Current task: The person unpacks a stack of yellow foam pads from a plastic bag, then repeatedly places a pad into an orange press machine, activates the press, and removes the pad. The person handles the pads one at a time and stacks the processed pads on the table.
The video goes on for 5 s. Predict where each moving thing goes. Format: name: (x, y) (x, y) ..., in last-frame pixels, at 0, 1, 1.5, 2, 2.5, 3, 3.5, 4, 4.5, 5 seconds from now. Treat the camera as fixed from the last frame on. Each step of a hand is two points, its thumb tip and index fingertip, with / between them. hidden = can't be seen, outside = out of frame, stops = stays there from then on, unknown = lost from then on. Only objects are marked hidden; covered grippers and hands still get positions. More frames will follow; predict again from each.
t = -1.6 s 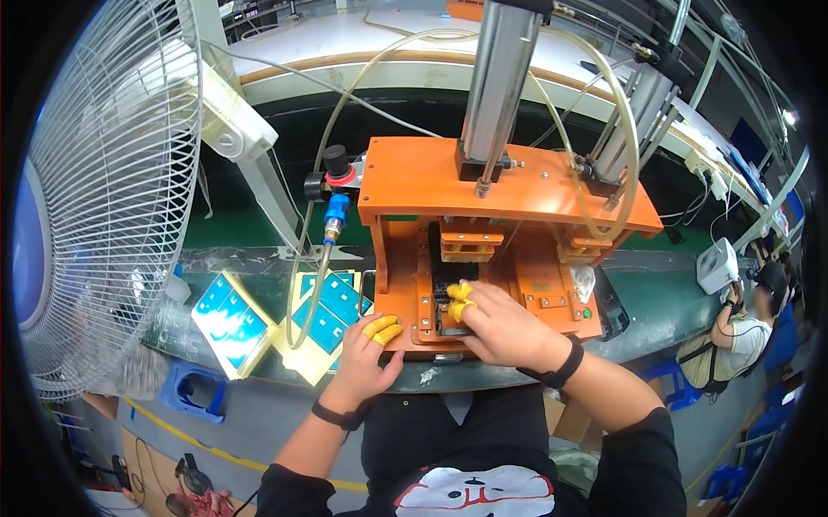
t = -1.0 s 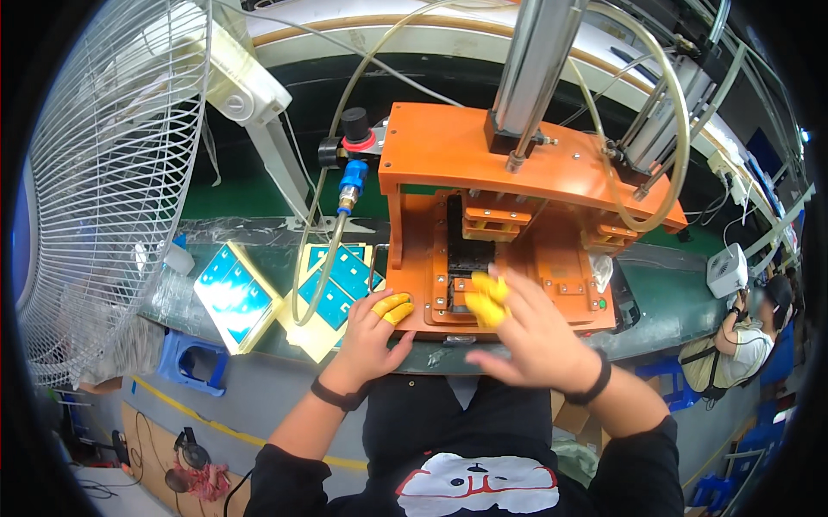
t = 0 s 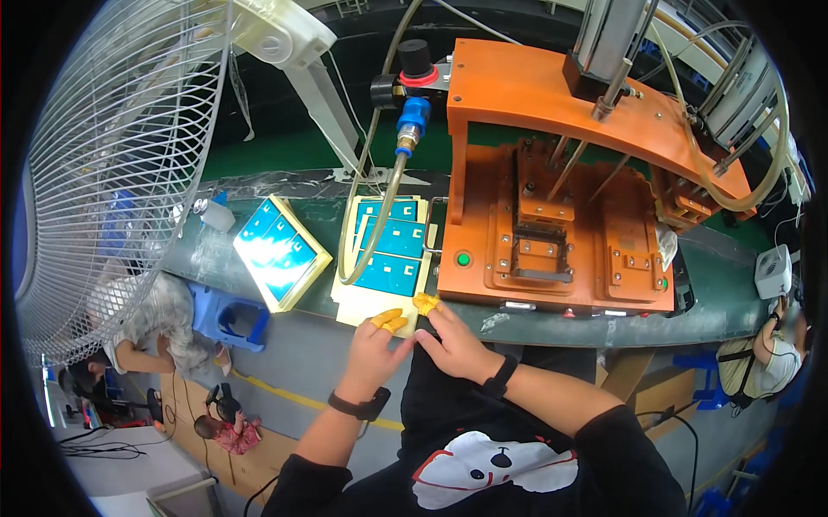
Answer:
black plastic phone frame: (540, 246) (540, 246) (540, 246) (540, 246) (540, 246) (549, 226) (706, 304) hidden hidden hidden
blue adhesive film pad: (386, 274) (383, 271) (381, 283) (383, 281) (266, 224) (461, 348) (496, 235) (494, 229) (491, 223) (534, 219)
yellow backing sheet: (383, 279) (384, 278) (383, 289) (383, 292) (387, 270) (400, 280) stops
left hand: (408, 336)/(404, 322) (410, 308)/(402, 286) (412, 317)/(404, 296) (400, 298)/(392, 288) (233, 220)/(237, 218) (424, 313)/(437, 296) (479, 178)/(477, 163) (460, 185)/(458, 162) (467, 185)/(463, 162) (475, 251)/(473, 218)
right hand: (417, 335)/(420, 315) (425, 349)/(423, 338) (429, 352)/(428, 343) (426, 354)/(420, 342) (421, 352)/(420, 328) (564, 278)/(574, 276) (730, 353)/(728, 343) (665, 198)/(656, 194) (683, 218)/(679, 201) (690, 221)/(696, 220)

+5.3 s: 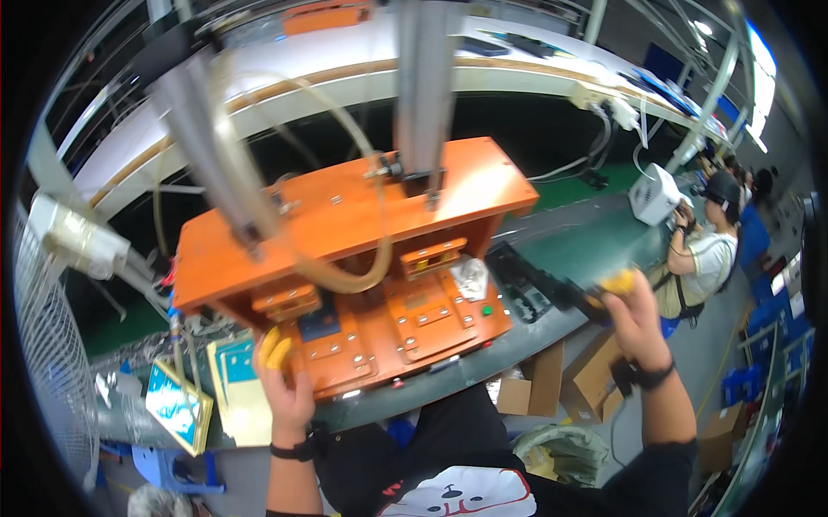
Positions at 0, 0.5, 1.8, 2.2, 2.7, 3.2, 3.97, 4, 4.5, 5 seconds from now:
black plastic phone frame: (569, 295) (335, 355) (326, 335) (326, 335) (326, 335) (326, 335) (326, 335) (326, 335) (317, 324) (443, 383)
blue adhesive film pad: (241, 366) (241, 366) (241, 366) (249, 364) (283, 440) (321, 440) (416, 451) (416, 448) (369, 415) (323, 377)
yellow backing sheet: (246, 401) (246, 401) (246, 401) (252, 399) (304, 462) (341, 461) (554, 484) (551, 485) (550, 478) (547, 470)
left hand: (302, 370)/(288, 342) (297, 364)/(285, 339) (324, 424)/(290, 384) (300, 439)/(285, 425) (346, 495)/(341, 488) (343, 462)/(334, 452) (386, 456)/(385, 449) (386, 453)/(386, 446) (357, 440)/(352, 429) (290, 349)/(285, 329)
right hand: (606, 299)/(607, 286) (388, 412)/(393, 409) (378, 454)/(374, 437) (378, 452)/(376, 437) (322, 448)/(317, 445) (355, 465)/(359, 459) (580, 485)/(583, 486) (581, 480)/(585, 481) (348, 385)/(348, 370) (517, 372)/(512, 358)

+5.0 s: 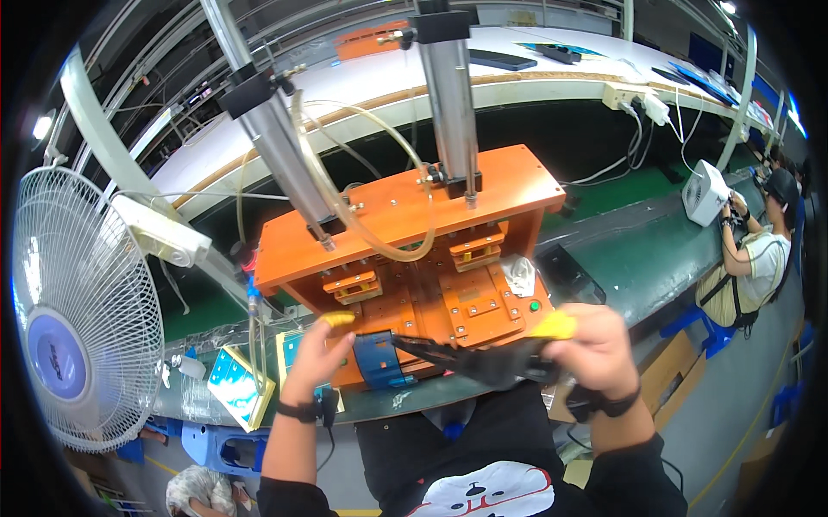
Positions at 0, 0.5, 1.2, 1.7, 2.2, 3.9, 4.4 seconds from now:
black plastic phone frame: (479, 361) (641, 328) (608, 221) (561, 196) hidden hidden hidden
blue adhesive film pad: (378, 358) (375, 297) (388, 299) (388, 299) (388, 299) hidden hidden
left hand: (351, 337)/(349, 320) (348, 279)/(345, 268) (345, 341)/(338, 313) (345, 364)/(330, 338) (348, 364)/(334, 338) (354, 342)/(351, 327) (356, 380)/(344, 362)
right hand: (543, 351)/(540, 340) (683, 358)/(675, 349) (634, 236)/(626, 237) (545, 214)/(543, 206) (561, 231)/(559, 226) (392, 361)/(384, 338) (404, 440)/(393, 422)

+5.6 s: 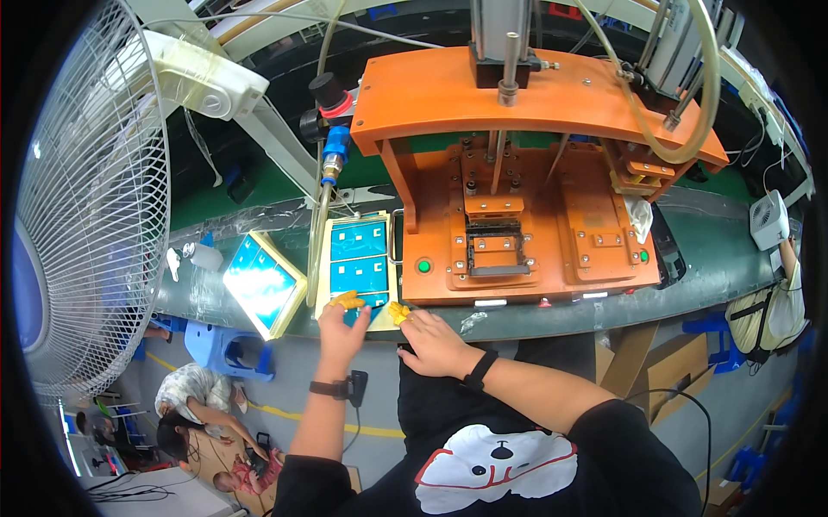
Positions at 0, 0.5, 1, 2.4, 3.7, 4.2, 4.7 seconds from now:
black plastic phone frame: (494, 239) (494, 239) (499, 225) (684, 226) hidden hidden hidden
black plastic phone frame: hidden hidden hidden hidden hidden (686, 316) (508, 233)
blue adhesive film pad: (362, 308) (256, 268) (444, 371) (471, 210) (483, 215) stops
left hand: (365, 310)/(358, 301) (231, 277)/(236, 273) (395, 346)/(398, 329) (463, 178)/(452, 166) (476, 276)/(463, 241) (464, 259)/(456, 229) (454, 250)/(446, 222)
right hand: (403, 353)/(402, 328) (399, 356)/(393, 333) (502, 282)/(509, 269) (711, 267)/(704, 263) (686, 190)/(685, 184) (709, 372)/(717, 360) (531, 296)/(532, 293)

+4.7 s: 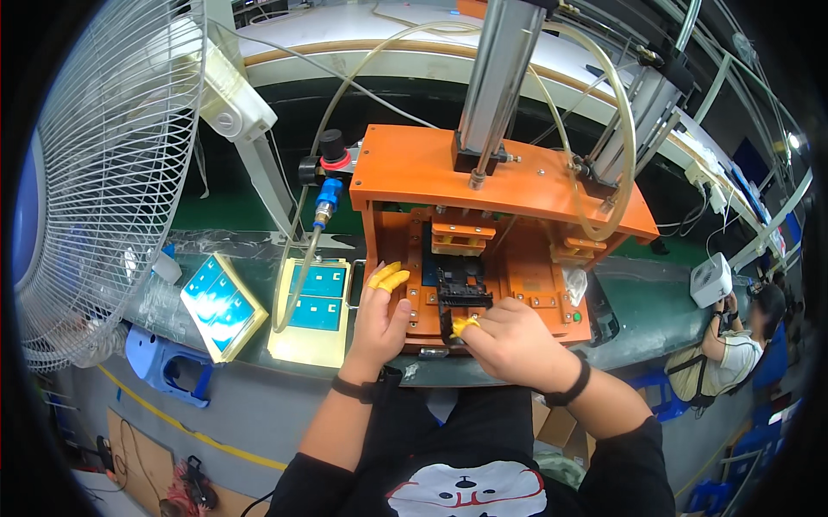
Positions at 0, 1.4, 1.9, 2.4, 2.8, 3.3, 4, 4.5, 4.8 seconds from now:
black plastic phone frame: (461, 290) (443, 280) (444, 289) (444, 289) (444, 289) (444, 289) (454, 282) (594, 369) (618, 350)
blue adhesive film pad: (314, 313) (314, 313) (314, 313) (314, 313) (320, 312) (229, 271) (332, 282) (426, 290) (423, 250)
left hand: (410, 301)/(405, 276) (398, 301)/(394, 276) (396, 351)/(385, 312) (342, 336)/(326, 312) (342, 333)/(325, 305) (228, 255)/(216, 248) (375, 397)/(383, 370) (405, 245)/(401, 229) (396, 226)/(394, 200)
right hand: (475, 344)/(476, 342) (451, 334)/(455, 295) (405, 419)/(408, 409) (363, 401)/(356, 382) (362, 402)/(349, 381) (357, 401)/(342, 378) (458, 320)/(462, 316) (642, 375)/(631, 365) (641, 390)/(637, 381)

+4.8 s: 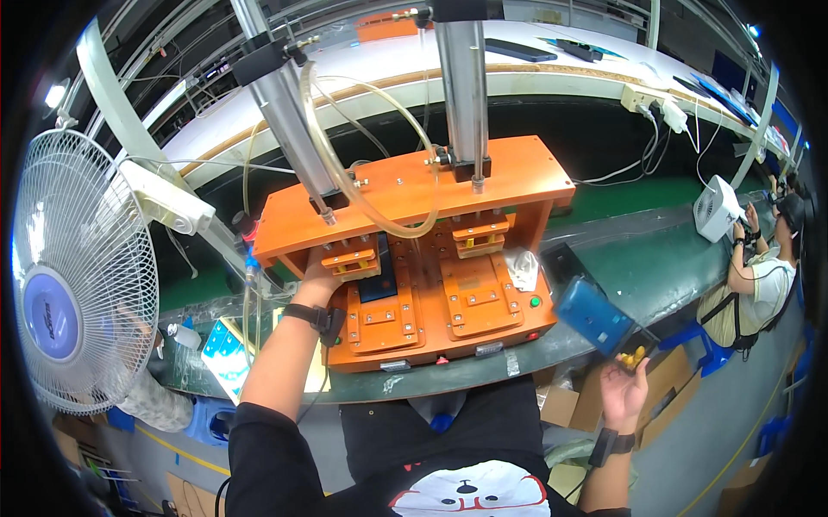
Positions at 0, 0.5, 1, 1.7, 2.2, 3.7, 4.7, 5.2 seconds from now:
black plastic phone frame: (603, 323) (629, 278) (597, 211) hidden hidden hidden hidden hidden
black plastic phone frame: hidden hidden hidden hidden (623, 281) (374, 308) stops
blue adhesive film pad: (378, 274) (374, 284) (378, 294) (378, 294) (378, 294) hidden hidden hidden
yellow backing sheet: (308, 362) (308, 362) (308, 362) (308, 362) (308, 362) (308, 362) (298, 349) (343, 415)
left hand: (352, 259)/(346, 237) (352, 271)/(348, 255) (330, 328)/(323, 303) (322, 331)/(318, 314) (347, 325)/(338, 309) (343, 339)/(331, 321) (327, 377)/(319, 373) (381, 451)/(376, 444)
right hand: (647, 360)/(639, 351) (658, 314)/(652, 306) (620, 228)/(612, 227) (533, 219)/(530, 203) (661, 276)/(653, 272) (398, 366)/(389, 327) (414, 416)/(417, 403) (352, 409)/(354, 412)

